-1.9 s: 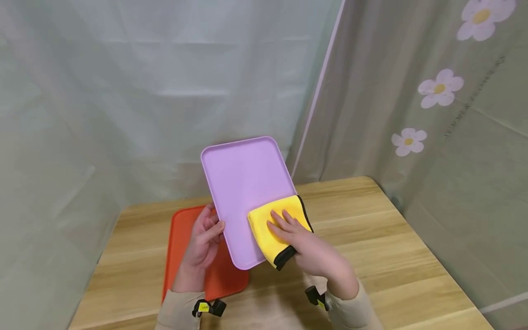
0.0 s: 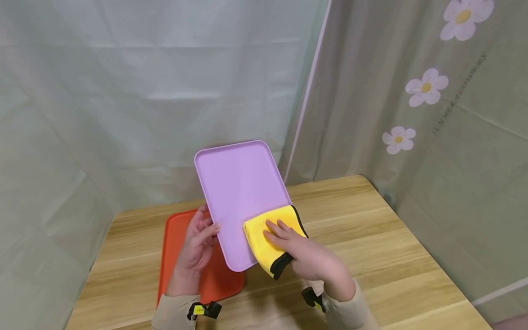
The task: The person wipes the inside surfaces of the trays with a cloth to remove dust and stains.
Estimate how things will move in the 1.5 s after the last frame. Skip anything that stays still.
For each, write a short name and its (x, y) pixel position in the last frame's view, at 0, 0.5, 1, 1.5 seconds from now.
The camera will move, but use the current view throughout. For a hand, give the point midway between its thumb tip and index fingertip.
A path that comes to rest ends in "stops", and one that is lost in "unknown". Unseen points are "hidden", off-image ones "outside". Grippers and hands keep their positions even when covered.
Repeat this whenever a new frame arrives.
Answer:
yellow cloth with black trim: hidden (276, 238) (274, 239) (268, 245)

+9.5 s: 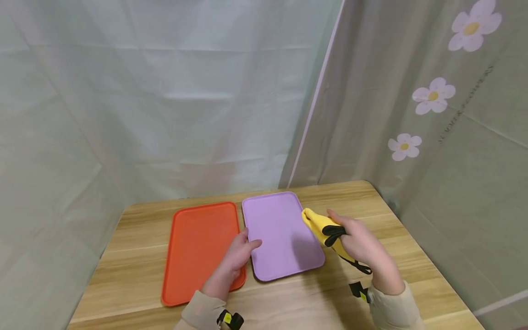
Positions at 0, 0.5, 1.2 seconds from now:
yellow cloth with black trim: (328, 233) (334, 234) (342, 218)
left hand: (246, 234) (239, 226) (190, 226)

